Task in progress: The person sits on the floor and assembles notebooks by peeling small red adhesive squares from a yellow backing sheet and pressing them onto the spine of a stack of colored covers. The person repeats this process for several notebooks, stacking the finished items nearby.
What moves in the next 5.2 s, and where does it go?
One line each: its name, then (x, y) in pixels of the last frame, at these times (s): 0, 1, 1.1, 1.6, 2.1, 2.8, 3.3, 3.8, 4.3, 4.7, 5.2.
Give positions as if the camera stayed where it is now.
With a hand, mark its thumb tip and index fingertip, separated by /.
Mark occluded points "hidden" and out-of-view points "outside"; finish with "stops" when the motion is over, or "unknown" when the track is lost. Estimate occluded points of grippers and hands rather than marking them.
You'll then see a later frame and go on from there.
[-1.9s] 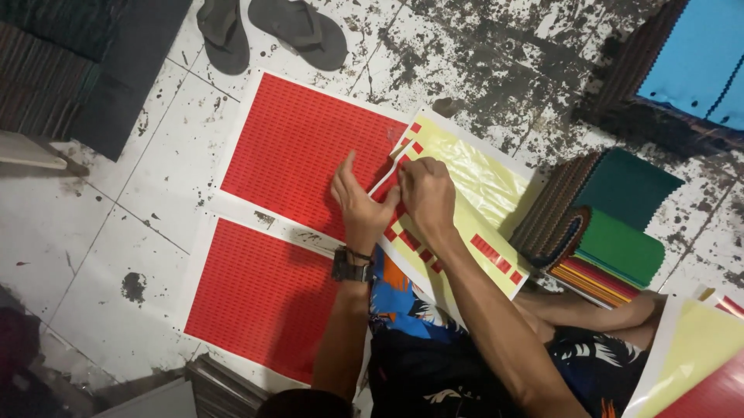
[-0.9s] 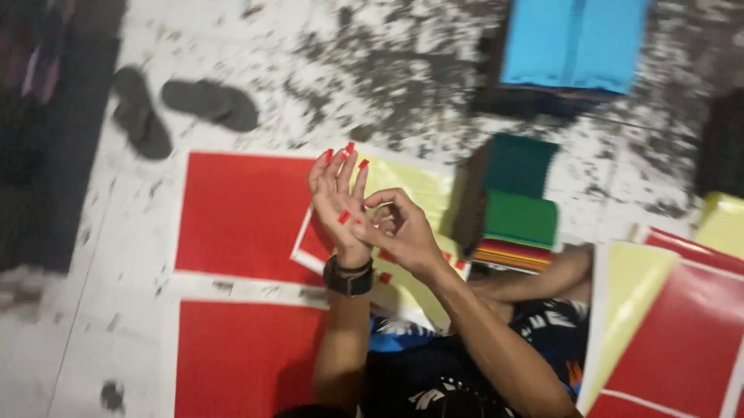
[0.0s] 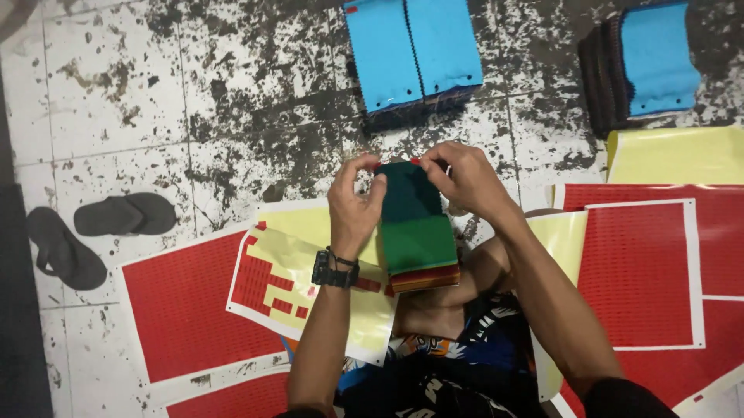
small red sticker: (415, 160) hidden hidden (386, 170) hidden hidden hidden hidden hidden hidden hidden
small red sticker: hidden hidden hidden hidden hidden hidden hidden hidden (361, 163) (383, 174) (387, 176)
small red sticker: hidden hidden hidden hidden hidden hidden hidden hidden (367, 182) (382, 191) hidden
left hand: (381, 175)/(378, 158) (376, 191)/(384, 176) (377, 192)/(385, 176) (369, 192)/(370, 169) (368, 194)/(367, 160) (373, 198)/(376, 163) (373, 180)/(375, 169) (377, 189)/(384, 181) (354, 183)/(346, 157) (371, 185)/(368, 157) (373, 184)/(375, 179)
right hand: (424, 163)/(423, 164) (394, 182)/(399, 180) (400, 182)/(409, 177) (399, 165)/(403, 169) (396, 195)/(396, 186) (395, 184)/(391, 181) (394, 174)/(399, 174) (400, 169)/(403, 154) (402, 199)/(404, 191) (395, 175)/(392, 172) (398, 179)/(397, 179)

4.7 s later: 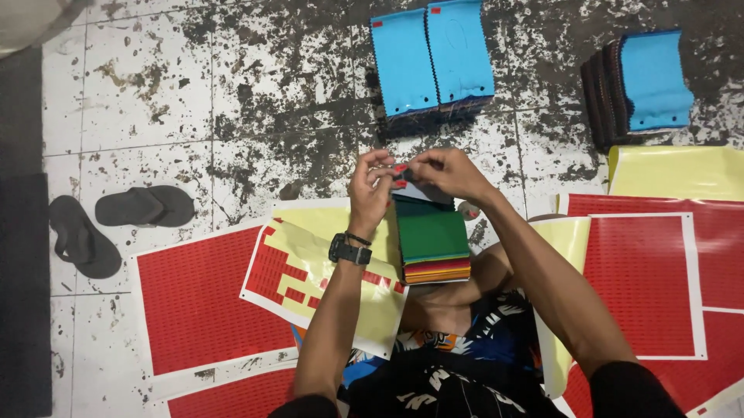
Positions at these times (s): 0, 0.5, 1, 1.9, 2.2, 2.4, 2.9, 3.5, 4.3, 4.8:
small red sticker: hidden hidden hidden hidden hidden hidden hidden hidden (402, 193) (403, 178)
left hand: (389, 178)/(388, 151) (389, 179)/(391, 175) (391, 187)/(397, 178) (374, 173)/(373, 154) (384, 175)/(385, 155) (390, 175)/(392, 158) (396, 187)/(394, 186) (395, 190)/(398, 177) (402, 154)/(406, 147) (397, 189)/(395, 190)
right hand: (412, 170)/(409, 168) (412, 177)/(411, 177) (412, 182)/(412, 179) (412, 196)/(412, 186) (408, 185)/(409, 182) (412, 185)/(410, 182) (409, 173)/(409, 174) (420, 171)/(418, 164) (407, 194)/(403, 193) (406, 177)/(409, 179)

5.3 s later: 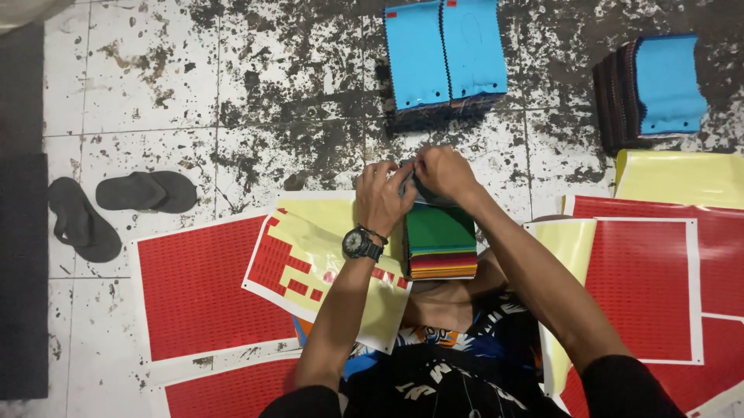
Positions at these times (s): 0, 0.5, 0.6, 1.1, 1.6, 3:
left hand: (407, 183)/(406, 173) (406, 183)/(407, 169) (406, 183)/(406, 164) (390, 156)/(397, 149) (404, 141)/(423, 133) (401, 186)/(408, 173)
right hand: (416, 173)/(420, 175) (427, 161)/(434, 164) (426, 161)/(431, 167) (433, 201)/(433, 194) (413, 194)/(410, 192) (423, 168)/(427, 153)

